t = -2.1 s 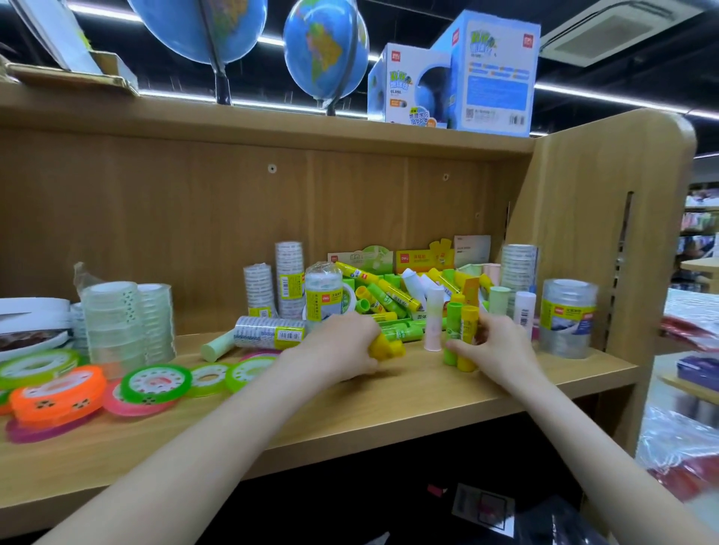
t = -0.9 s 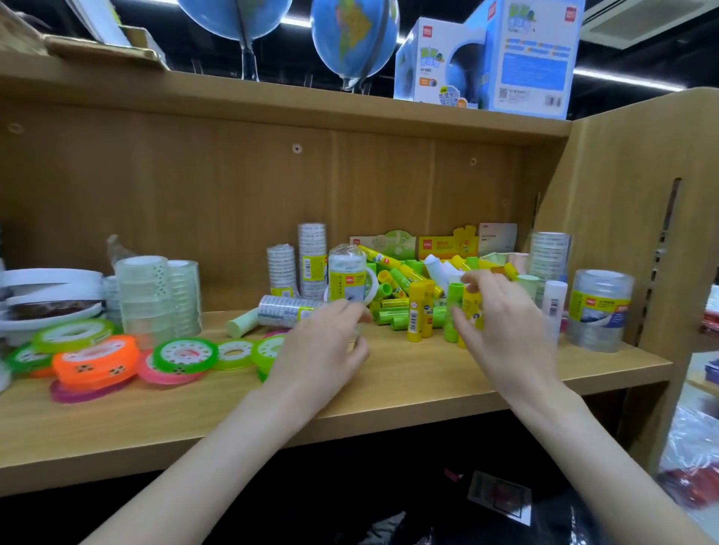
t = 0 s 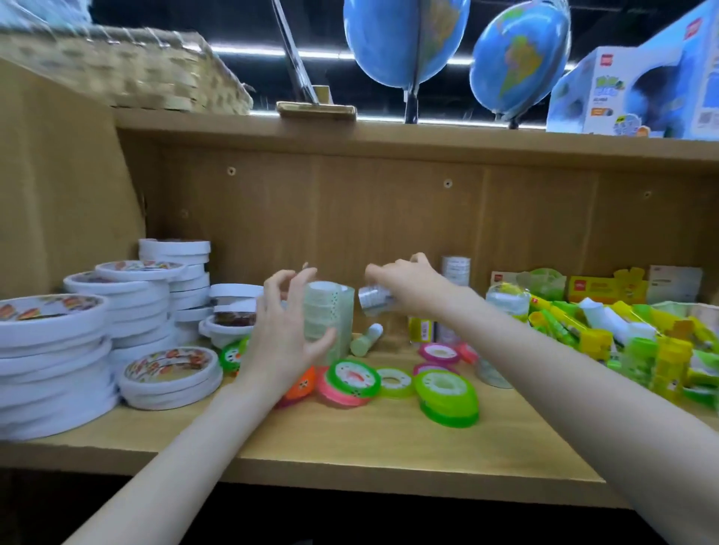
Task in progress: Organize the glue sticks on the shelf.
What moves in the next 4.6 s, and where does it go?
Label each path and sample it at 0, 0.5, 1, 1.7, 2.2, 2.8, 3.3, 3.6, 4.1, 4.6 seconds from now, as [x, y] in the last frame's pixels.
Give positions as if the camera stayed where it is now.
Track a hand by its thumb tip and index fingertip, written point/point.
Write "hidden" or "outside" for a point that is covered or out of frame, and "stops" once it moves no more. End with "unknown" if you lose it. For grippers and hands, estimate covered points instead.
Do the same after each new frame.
small clear tape pack with yellow label: [380, 298] [368, 317] [366, 318] [374, 317] stops
pale green and white glue stick: [366, 339] [366, 339] [366, 339] [397, 330] [598, 331] [574, 360] stops
green and pink tape roll pair: [352, 381] [352, 381] [352, 381] [352, 381] [352, 381] [352, 381] [352, 381] [352, 381] [367, 386] [313, 328]
lime green tape rolls: [447, 397] [447, 397] [447, 397] [447, 397] [447, 397] [447, 397] [447, 397] [447, 397] [451, 368] [392, 374]
left hand: [331, 331]/[314, 277] [335, 324]/[314, 280] [334, 331]/[315, 283] [340, 324]/[317, 270] [410, 343]/[412, 317] [413, 349]/[410, 336] [391, 349]/[395, 338] [369, 353]/[373, 346] [386, 390]/[390, 364] [321, 343]/[316, 322]
right hand: [385, 293]/[373, 276] [380, 317]/[362, 299] [361, 308]/[373, 280] [401, 332]/[398, 298] [577, 332]/[589, 306] [550, 328]/[561, 313] [547, 296]/[558, 281] [509, 320]/[509, 317] [433, 372]/[430, 351] [373, 396]/[380, 362]

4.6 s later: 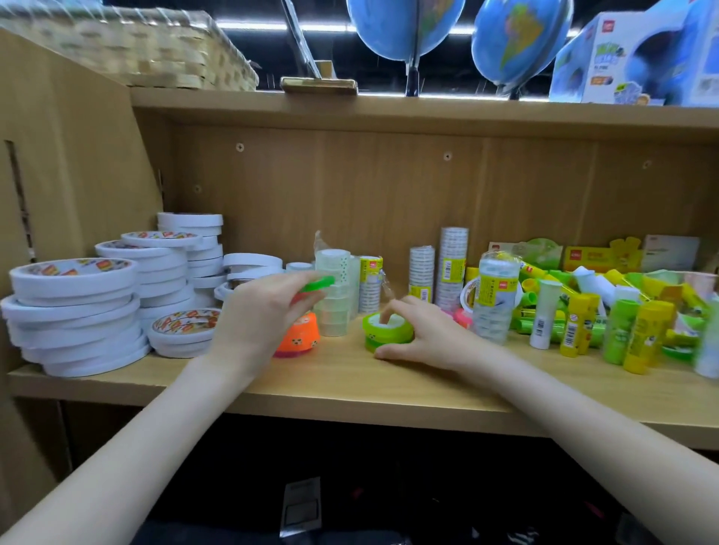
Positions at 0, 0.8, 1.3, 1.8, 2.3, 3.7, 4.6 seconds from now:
wrapped medium clear tape pack: [494, 297] [494, 297] [492, 301] [415, 271] [398, 274] stops
green and pink tape roll pair: [316, 287] [314, 310] [289, 310] [289, 310] [289, 310] [289, 310] [374, 312]
lime green tape rolls: [388, 330] [363, 330] [363, 330] [374, 336] [379, 338] [356, 331] [402, 329]
magenta tape roll: hidden [405, 330] [416, 349] stops
orange tape roll: [298, 334] [298, 334] [298, 334] [298, 334] [298, 334] [298, 334] [369, 332]
thin white tape ring: [483, 298] [483, 298] [483, 298] [483, 298] [488, 292] [250, 252] [250, 252]
left hand: [323, 300]/[318, 282] [348, 337]/[326, 272] [372, 338]/[359, 306] [403, 340]/[398, 317] [408, 338]/[402, 314] [248, 310]/[242, 309] [330, 340]/[305, 291]
right hand: [370, 350]/[378, 321] [385, 340]/[408, 313] [481, 299]/[484, 258] [404, 275]/[406, 231] [486, 311]/[479, 303] [310, 272]/[301, 264] [363, 344]/[373, 305]

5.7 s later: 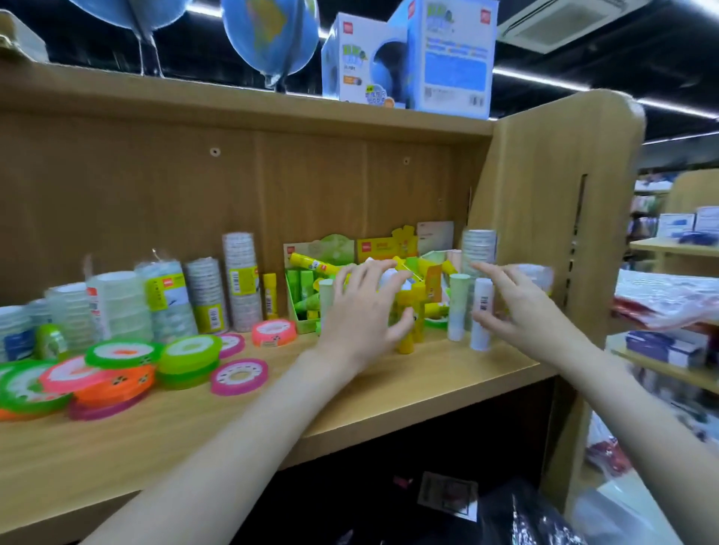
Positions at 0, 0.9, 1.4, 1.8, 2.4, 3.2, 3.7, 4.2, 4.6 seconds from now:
dark green tape roll: hidden hidden hidden hidden hidden [431, 327] [441, 336] [460, 344] [438, 343]
yellow glue stick: [404, 326] [412, 311] [349, 324] [342, 340] hidden hidden hidden hidden [372, 358]
pale pink glue stick: hidden hidden [367, 323] [368, 330] [375, 328] [376, 326] [389, 336] [401, 330] [397, 332]
pale green and white glue stick: [457, 307] [425, 311] [374, 298] hidden hidden hidden hidden hidden hidden
white glue stick: [481, 314] [443, 315] [392, 301] [371, 294] [397, 313] [375, 308] [400, 315] stops
left hand: [407, 312]/[403, 287] [387, 346]/[392, 302] [365, 323]/[354, 294] [357, 326]/[371, 293] [366, 330]/[369, 305] [370, 330]/[366, 321] [389, 349]/[400, 317] [409, 335]/[403, 305] [400, 353]/[398, 314]
right hand: [469, 312]/[462, 261] [419, 311]/[423, 279] [379, 319]/[369, 270] [363, 310]/[364, 301] [447, 305]/[425, 292] [421, 334]/[420, 313] [418, 342]/[425, 324] [431, 348]/[428, 313] [414, 354]/[432, 308]

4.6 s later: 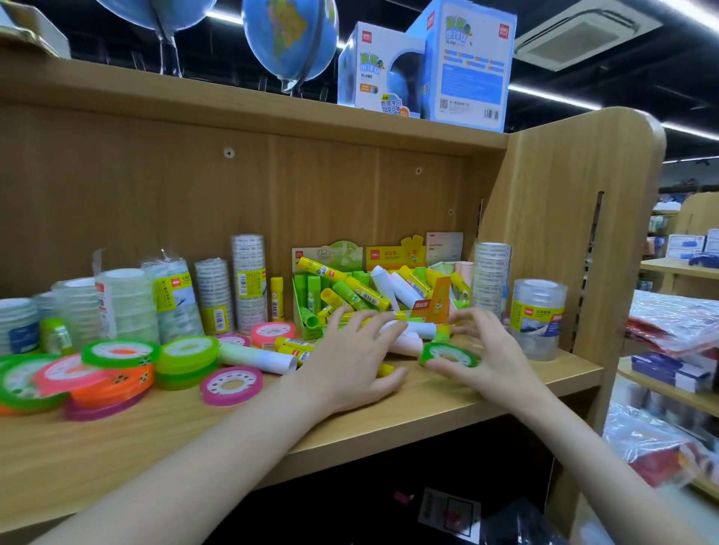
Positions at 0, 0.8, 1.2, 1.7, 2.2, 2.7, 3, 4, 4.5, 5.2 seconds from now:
pale green and white glue stick: [258, 358] [258, 358] [258, 358] [289, 374] hidden hidden hidden hidden hidden hidden
dark green tape roll: [448, 356] [238, 321] [246, 331] [243, 334] stops
yellow glue stick: [380, 369] [350, 363] [352, 363] [371, 346] [413, 307] [386, 336] [384, 339] [380, 331] stops
yellow glue stick: [295, 353] [295, 353] [295, 353] [312, 377] [340, 376] [344, 377] [353, 377] [355, 376] [356, 377] [349, 380]
yellow glue stick: [300, 347] [300, 347] [300, 347] [320, 350] hidden hidden hidden hidden hidden hidden
bright green glue stick: hidden [338, 351] [338, 351] [351, 348] [397, 277] [370, 295] [368, 332] stops
pale pink glue stick: [407, 343] hidden hidden hidden hidden hidden [392, 351] [393, 344] [405, 341] [405, 341]
light green glue stick: [427, 339] [427, 339] [427, 339] [427, 339] [427, 339] [427, 339] [427, 339] [427, 339] [427, 339] [461, 338]
left hand: [410, 365]/[408, 324] [216, 316]/[226, 305] [234, 354]/[263, 336] [293, 335]/[282, 327] [345, 341]/[327, 338] [347, 338]/[328, 333] [358, 341]/[337, 339] [358, 341]/[340, 336] [359, 340]/[342, 330] [362, 350]/[344, 348]
right hand: [423, 366]/[443, 320] [336, 365]/[338, 314] [339, 364]/[332, 319] [372, 357]/[357, 326] [384, 300]/[394, 287] [356, 317]/[357, 272] [355, 311]/[362, 305] [356, 331]/[356, 287] [362, 319]/[366, 287] [453, 342]/[448, 330]

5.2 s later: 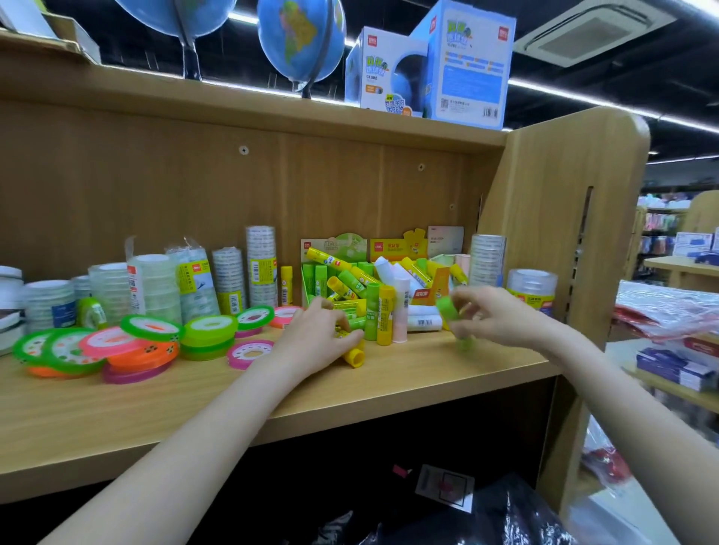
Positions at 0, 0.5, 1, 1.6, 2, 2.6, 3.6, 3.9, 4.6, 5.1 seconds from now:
pale green and white glue stick: hidden hidden hidden [334, 290] [357, 299] [355, 326] stops
wide clear tape pack with yellow and blue label: [530, 298] [530, 298] [530, 298] [530, 298] [530, 298] [530, 298] [525, 304] [383, 272] [29, 347] [36, 345]
yellow glue stick: [352, 355] [332, 359] [318, 340] [340, 316] stops
yellow glue stick: hidden [346, 339] [364, 335] [386, 320] stops
light green glue stick: [453, 318] [417, 311] stops
left hand: [364, 332]/[348, 331] [351, 335]/[329, 295] [322, 352]/[299, 320] [360, 312]/[335, 294] [362, 315]/[343, 298] [355, 318]/[345, 303] [345, 309]/[342, 280] [256, 310]/[258, 279] outside [146, 329]/[159, 297]
right hand: [448, 326]/[445, 315] [415, 289]/[413, 279] [373, 343]/[372, 323] [377, 347]/[385, 330] [420, 311]/[429, 303] [457, 298]/[459, 286] [500, 308]/[535, 271] [357, 282]/[389, 221] outside/[25, 285] [335, 288]/[339, 250]

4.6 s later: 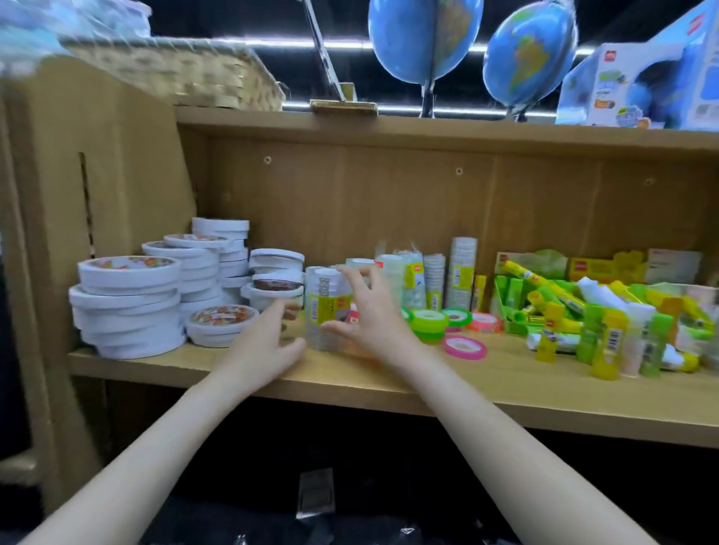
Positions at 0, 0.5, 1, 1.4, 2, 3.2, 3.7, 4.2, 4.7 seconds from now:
tall clear tape stack: outside outside outside outside [437, 299] [444, 295] stops
bright pink tape roll: hidden outside outside outside outside outside [706, 318] [471, 312] hidden
left hand: [303, 338]/[299, 307] [419, 309]/[419, 287] [571, 329]/[566, 302] [551, 326]/[548, 294] [399, 309]/[396, 292] [584, 325]/[572, 293] [539, 305]/[554, 295] [430, 314]/[432, 304] [501, 314]/[502, 305]
right hand: [319, 324]/[333, 268] [576, 300]/[579, 265] [710, 302]/outside [688, 242]/outside [412, 299]/[438, 247] outside [664, 335]/[676, 322] [451, 318]/[458, 302] [621, 319]/[591, 304]

